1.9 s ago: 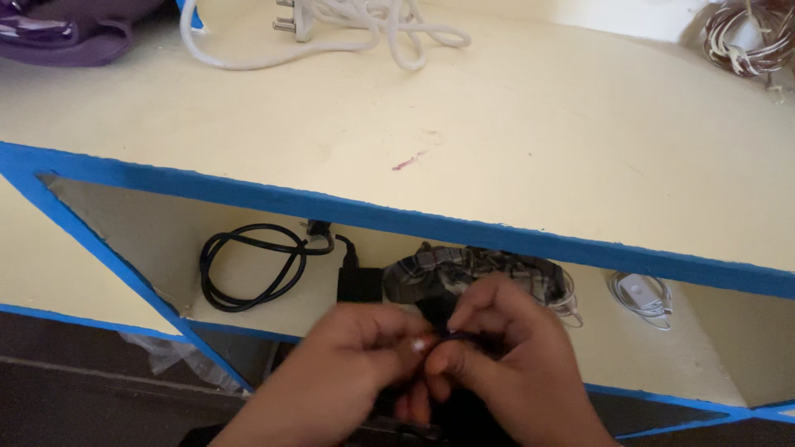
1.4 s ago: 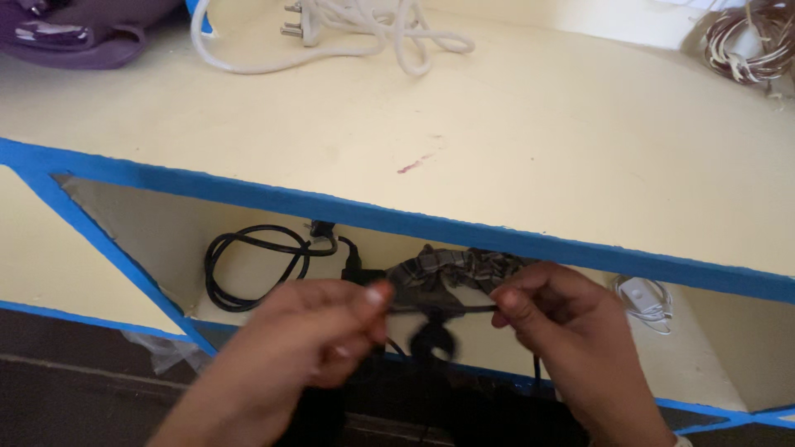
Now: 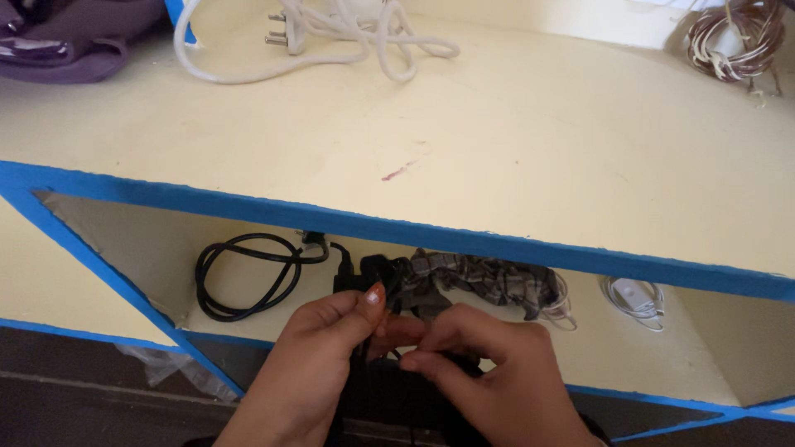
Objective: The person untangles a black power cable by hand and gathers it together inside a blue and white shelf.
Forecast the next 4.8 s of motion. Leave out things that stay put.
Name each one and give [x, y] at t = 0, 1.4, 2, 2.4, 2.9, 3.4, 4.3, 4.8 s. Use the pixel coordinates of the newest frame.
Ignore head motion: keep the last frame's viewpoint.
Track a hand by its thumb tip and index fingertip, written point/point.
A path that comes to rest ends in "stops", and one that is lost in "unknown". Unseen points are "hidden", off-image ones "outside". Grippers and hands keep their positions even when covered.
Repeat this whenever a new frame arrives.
black power cable: [383, 310] [322, 338] [371, 318] [422, 324] [439, 322] [444, 329] [358, 260] [251, 253]
left hand: [375, 284]/[401, 320] [296, 252]/[324, 292] [367, 275]/[397, 320] [406, 319]/[406, 360] [423, 330]/[436, 366] [414, 318]/[423, 374] [284, 246]/[271, 300] [118, 236]/[117, 282]
right hand: [412, 362]/[429, 356] [418, 361]/[410, 349] [420, 371]/[417, 358] [437, 344]/[440, 314] [439, 330]/[453, 301] [447, 337]/[450, 313] [472, 290]/[473, 297] [511, 311]/[516, 317]

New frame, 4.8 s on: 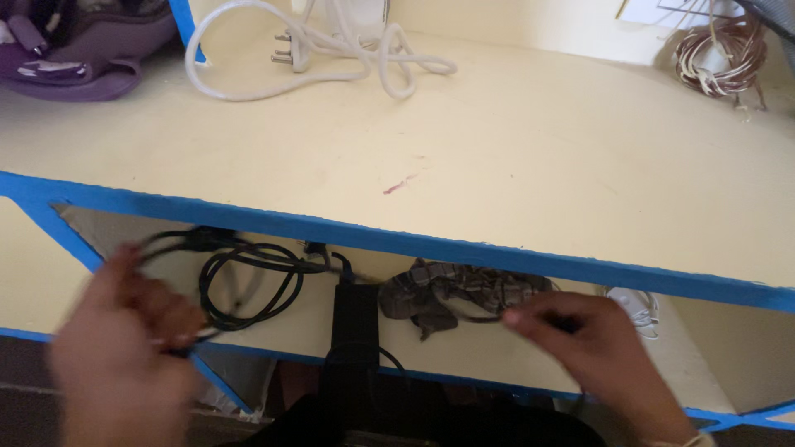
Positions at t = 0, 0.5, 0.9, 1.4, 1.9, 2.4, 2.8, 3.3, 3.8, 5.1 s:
black power cable: [255, 263] [317, 283] [329, 281] [334, 287] [305, 296] [300, 296] [284, 293] [306, 273] [359, 307] [398, 309]
left hand: [127, 247]/[125, 292] [252, 253]/[263, 289] [246, 258]/[247, 296] [219, 263]/[210, 302] [227, 264]/[218, 302] [236, 259]/[215, 289] [230, 261]/[228, 288] [270, 258]/[270, 290] [342, 273]/[336, 325] [382, 290]/[389, 335]
right hand: [507, 318]/[513, 325] [507, 355]/[517, 352] [513, 305]/[525, 314] [594, 276]/[549, 258] [533, 280]/[518, 298] [445, 404]/[454, 387] [464, 420]/[458, 408] [457, 355]/[455, 302] [434, 414]/[435, 413] outside

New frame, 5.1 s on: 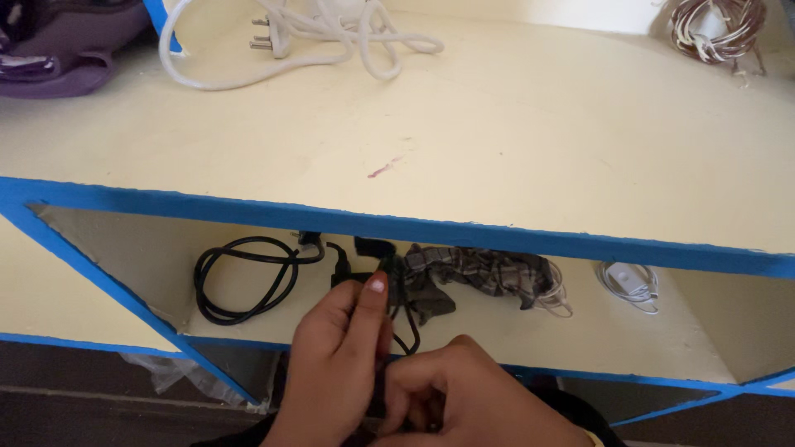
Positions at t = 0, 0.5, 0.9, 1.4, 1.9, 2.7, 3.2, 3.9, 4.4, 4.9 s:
black power cable: [395, 298] [397, 289] [395, 280] [381, 273] [356, 292] [435, 309] [328, 284] [242, 274] [296, 282] [323, 285]
left hand: [378, 280]/[387, 324] [352, 264]/[387, 315] [360, 272]/[398, 297] [381, 288]/[383, 338] [339, 272]/[356, 314] [418, 313]/[404, 370] [273, 251]/[261, 300] [145, 247]/[158, 283] [237, 233]/[232, 284] [287, 242]/[299, 291]
right hand: outside/[408, 439] [387, 443]/[419, 433] [395, 408]/[428, 403] [415, 441]/[391, 367] [424, 385]/[423, 343] [469, 292]/[479, 272] [462, 293]/[458, 292] [487, 299]/[493, 304] [417, 429]/[427, 426] [446, 320]/[450, 301]

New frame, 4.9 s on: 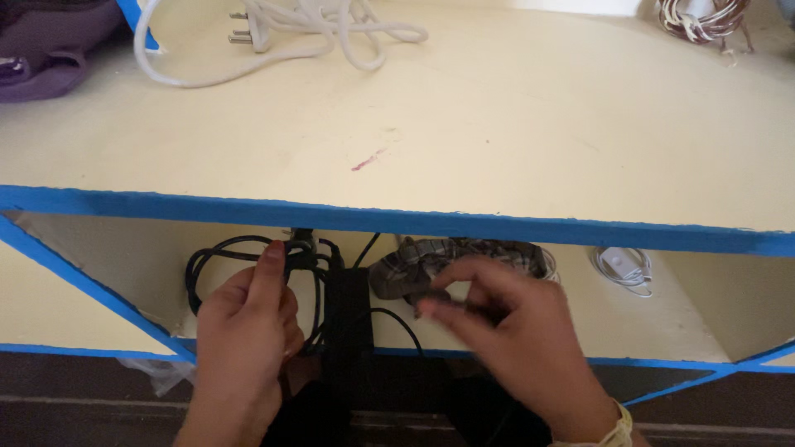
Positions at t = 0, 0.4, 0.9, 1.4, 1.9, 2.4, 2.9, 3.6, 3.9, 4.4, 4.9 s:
black power cable: [311, 283] [326, 285] [278, 282] [279, 278] [377, 295] [393, 299] [422, 316] [242, 278] [259, 282] [281, 286] [360, 319]
left hand: [272, 241]/[287, 290] [278, 240]/[273, 294] [223, 233]/[219, 283] [232, 240]/[247, 289] [351, 268]/[369, 315] [374, 283]/[388, 335] [406, 313]/[406, 356] [167, 239]/[165, 279] [201, 239]/[193, 277] [238, 247]/[222, 290] [329, 270]/[316, 318]
right hand: [437, 312]/[441, 292] [443, 294]/[450, 250] [449, 285]/[443, 259] [396, 399]/[412, 397] [358, 437]/[365, 440] [413, 307]/[412, 313] [432, 292]/[424, 276] [461, 275]/[446, 284] [530, 225]/[489, 243] [442, 277]/[426, 276] [394, 331]/[406, 330]

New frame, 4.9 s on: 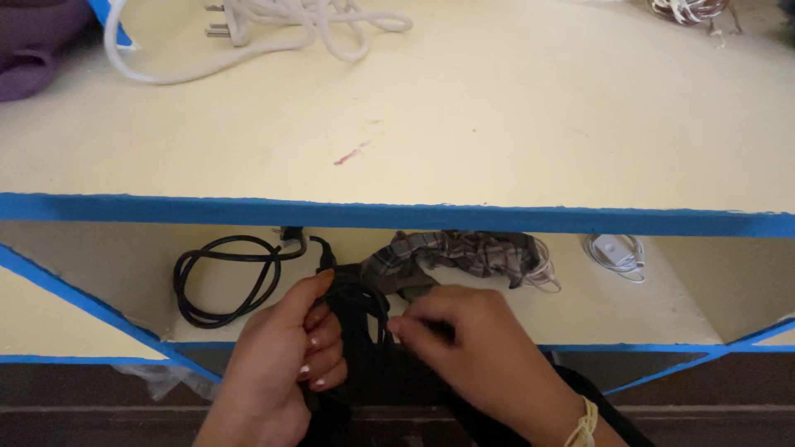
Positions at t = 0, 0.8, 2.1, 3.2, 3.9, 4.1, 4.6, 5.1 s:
black power cable: [354, 317] [264, 287] [342, 310] [400, 304] [393, 301] [393, 301] [409, 314] [380, 304]
left hand: [322, 269]/[309, 317] [214, 254]/[209, 294] [320, 255]/[345, 272] [381, 278]/[399, 335] [357, 264]/[360, 336] [351, 265]/[345, 340] [371, 288]/[364, 357] [385, 325]/[386, 333]
right hand: [389, 328]/[401, 327] [437, 282]/[466, 283] [349, 391]/[380, 379] [403, 305]/[414, 299] [422, 275]/[416, 261] [386, 340]/[403, 237] [395, 338]/[408, 235] [396, 324]/[390, 273]

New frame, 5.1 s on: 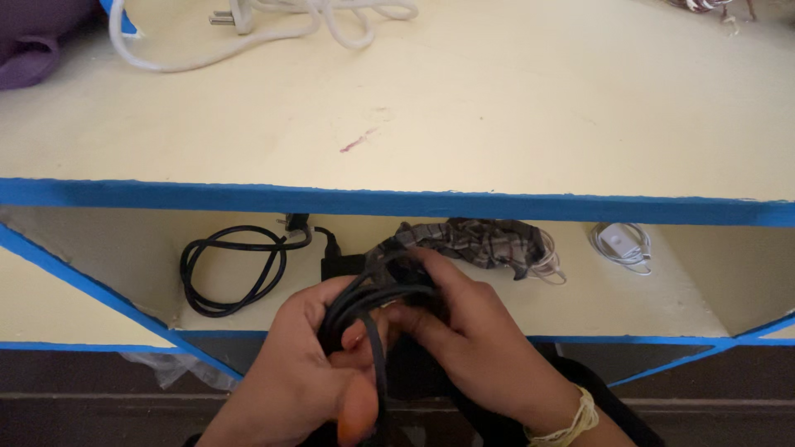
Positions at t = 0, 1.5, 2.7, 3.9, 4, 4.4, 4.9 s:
black power cable: [383, 296] [407, 284] [314, 277] [291, 258] [291, 258] [337, 273] [345, 278]
left hand: [387, 316]/[388, 325] [342, 246]/[359, 345] [283, 234]/[300, 310] [324, 237]/[292, 309] [327, 238]/[295, 301] [365, 263]/[332, 319] [344, 245]/[328, 312]
right hand: [398, 316]/[393, 265] [419, 298]/[422, 241] outside/[358, 415] [395, 316]/[372, 272] [392, 299]/[369, 268] [418, 269]/[395, 251] [413, 270]/[399, 283]

